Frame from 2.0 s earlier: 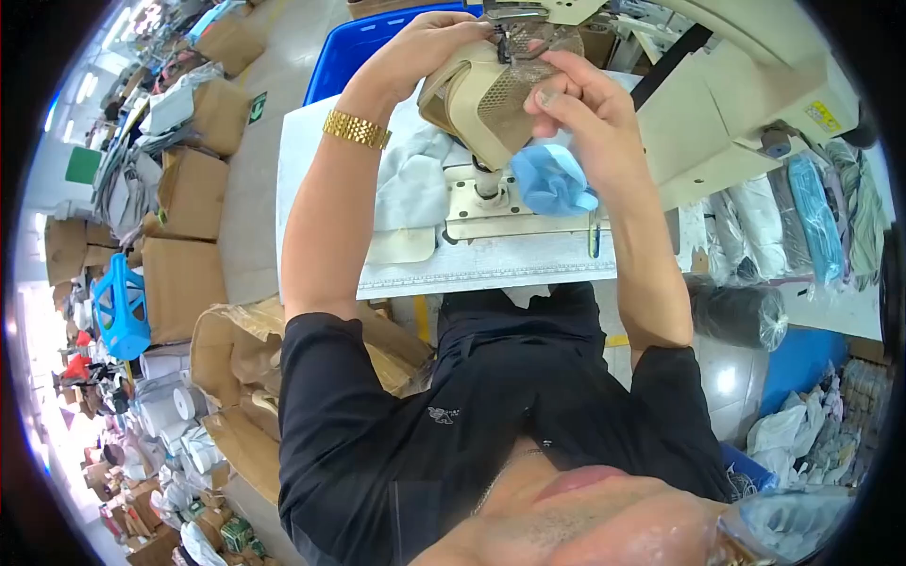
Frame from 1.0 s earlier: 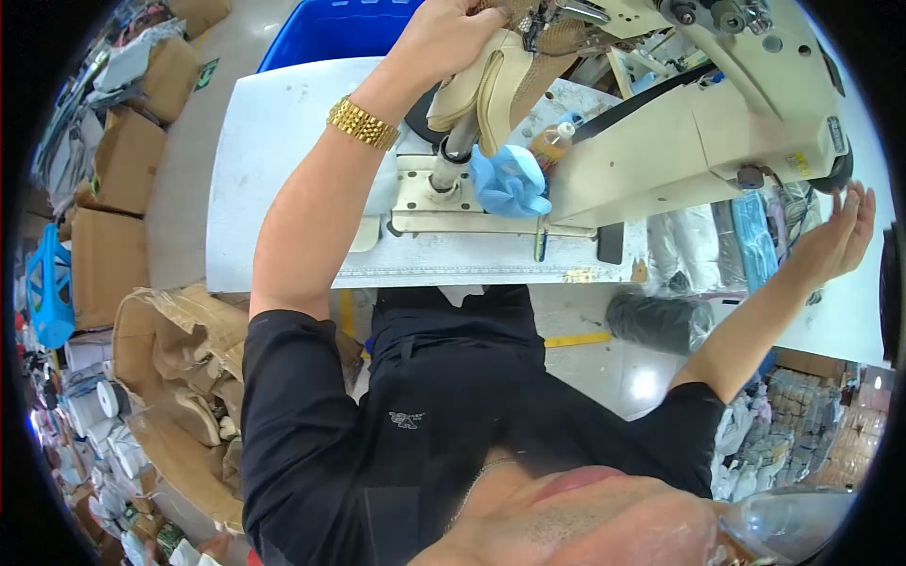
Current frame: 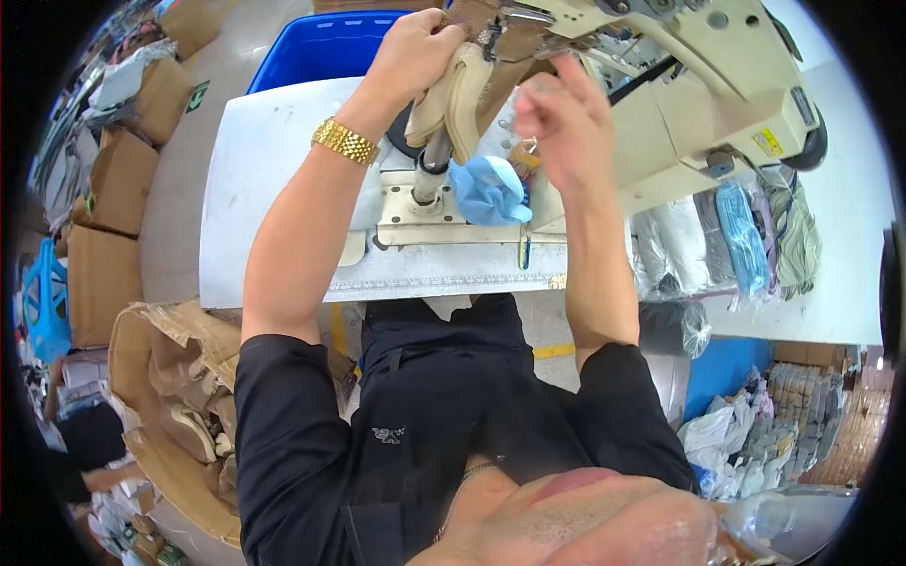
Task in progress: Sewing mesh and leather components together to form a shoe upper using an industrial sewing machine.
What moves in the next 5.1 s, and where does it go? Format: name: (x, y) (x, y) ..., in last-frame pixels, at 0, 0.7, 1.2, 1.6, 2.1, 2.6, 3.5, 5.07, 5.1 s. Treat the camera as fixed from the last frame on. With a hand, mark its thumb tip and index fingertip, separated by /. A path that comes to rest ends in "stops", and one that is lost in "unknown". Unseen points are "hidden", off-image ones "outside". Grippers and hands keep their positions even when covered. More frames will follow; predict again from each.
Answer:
beige mesh and leather piece: (474, 82) (432, 95) (412, 131) (416, 137) (436, 149) (426, 151) (418, 149) (449, 132) (451, 131)
left hand: (465, 23)/(469, 30) (389, 16)/outside (437, 72)/(447, 55) (439, 75)/(444, 59) (455, 93)/(458, 60) (447, 93)/(459, 63) (436, 71)/(442, 50) (464, 137)/(457, 68) (466, 139)/(457, 68)
right hand: (533, 88)/(528, 42) (492, 108)/(497, 73) (487, 83)/(482, 59) (489, 75)/(476, 67) (480, 63)/(475, 61) (484, 76)/(477, 65) stops

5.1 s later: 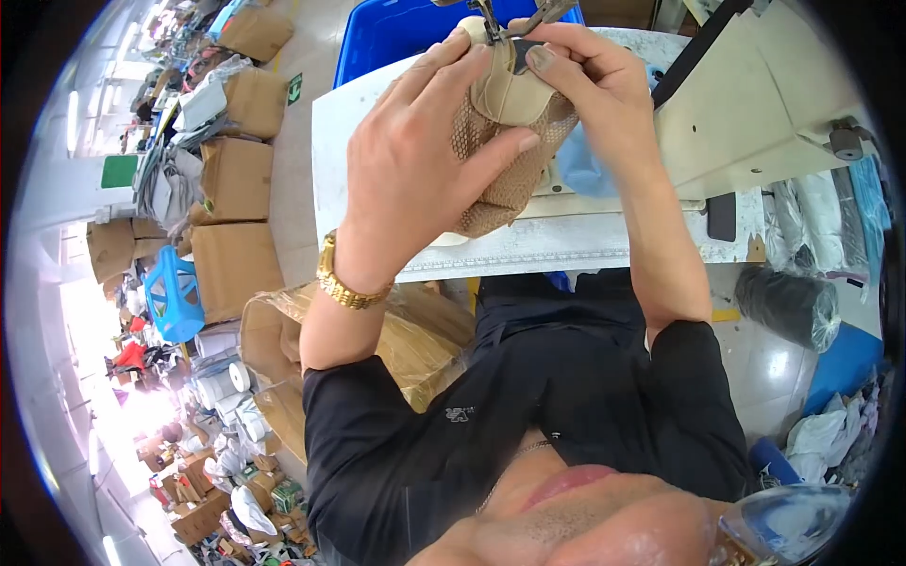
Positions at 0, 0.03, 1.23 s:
left hand: (522, 132)/(487, 56) (525, 133)/(487, 56) (521, 96)/(484, 32)

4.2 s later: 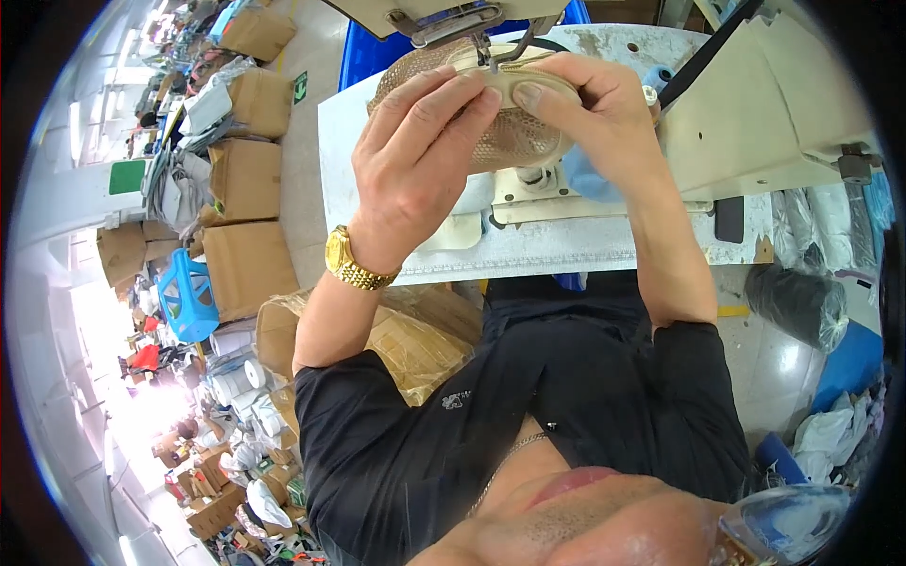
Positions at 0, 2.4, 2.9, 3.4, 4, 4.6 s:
beige mesh and leather piece: (507, 116) (490, 102) (488, 101) (497, 102) (495, 94) (494, 91)
left hand: (465, 116)/(492, 96) (439, 58)/(469, 53) (438, 49)/(465, 53) (448, 67)/(466, 49) (487, 91)/(478, 46) (479, 80)/(469, 45)

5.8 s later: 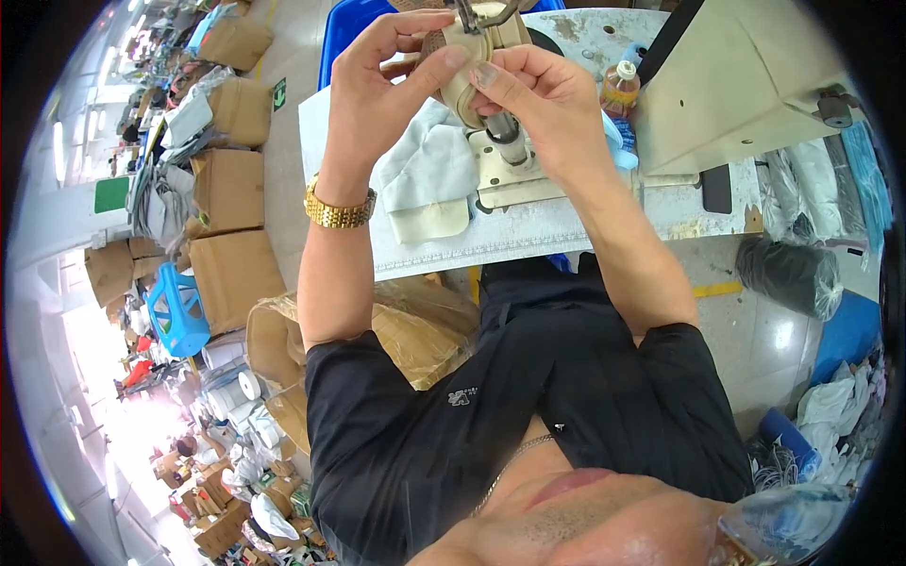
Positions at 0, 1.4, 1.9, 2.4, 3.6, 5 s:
beige mesh and leather piece: (467, 71) (458, 86) (460, 140) (453, 145) (445, 104) (444, 106)
left hand: (457, 53)/(452, 16) (453, 21)/(434, 36) (461, 75)/(463, 41) (473, 73)/(456, 28) (468, 103)/(459, 49) (453, 44)/(447, 9)
right hand: (472, 75)/(468, 76) (486, 89)/(481, 74) (481, 170)/(480, 95) (487, 143)/(478, 75) (481, 121)/(471, 105) (475, 76)/(466, 78)

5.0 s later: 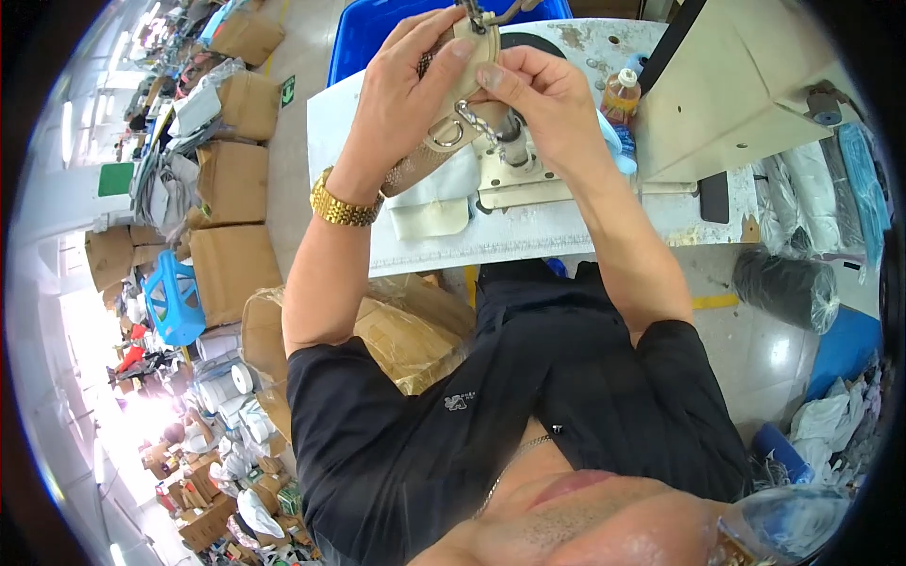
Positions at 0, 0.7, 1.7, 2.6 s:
beige mesh and leather piece: (450, 102) (440, 118) (493, 133) (510, 125)
left hand: (461, 42)/(458, 10) (461, 38)/(467, 8) (505, 83)/(461, 16) (540, 88)/(453, 6)
right hand: (481, 74)/(472, 76) (472, 66)/(471, 81) (502, 63)/(501, 73) (515, 33)/(497, 38)

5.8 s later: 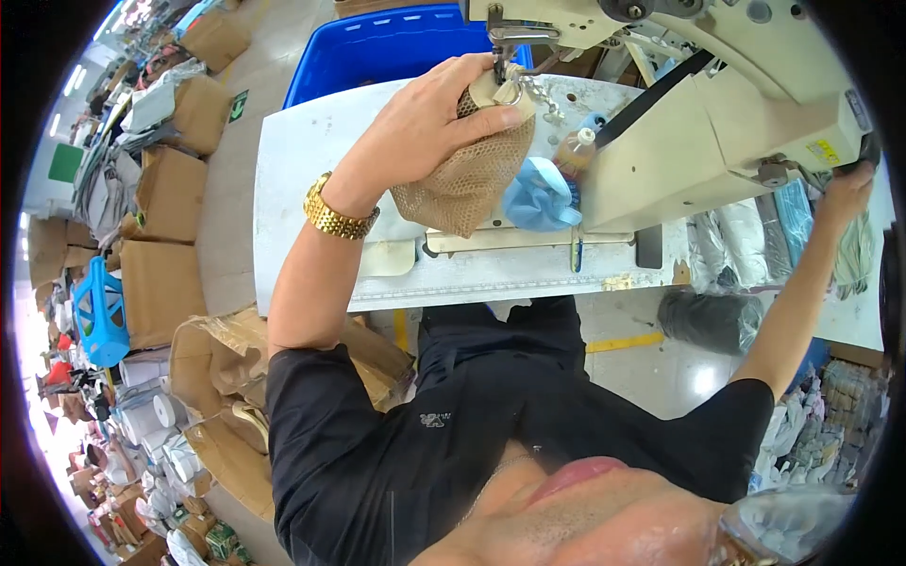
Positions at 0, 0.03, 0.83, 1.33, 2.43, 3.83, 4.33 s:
beige mesh and leather piece: (474, 156) (470, 157) (466, 132) (467, 132) (451, 127) (472, 120) (460, 114)
left hand: (505, 118)/(494, 64) (506, 119)/(493, 64) (461, 135)/(451, 100) (455, 104)/(442, 85) (439, 82)/(434, 61) (483, 73)/(477, 72) (480, 59)/(470, 54)
right hand: (851, 150)/(849, 147) (851, 150)/(849, 147) (496, 101)/(478, 92) (493, 87)/(478, 84) (496, 87)/(489, 77) unknown

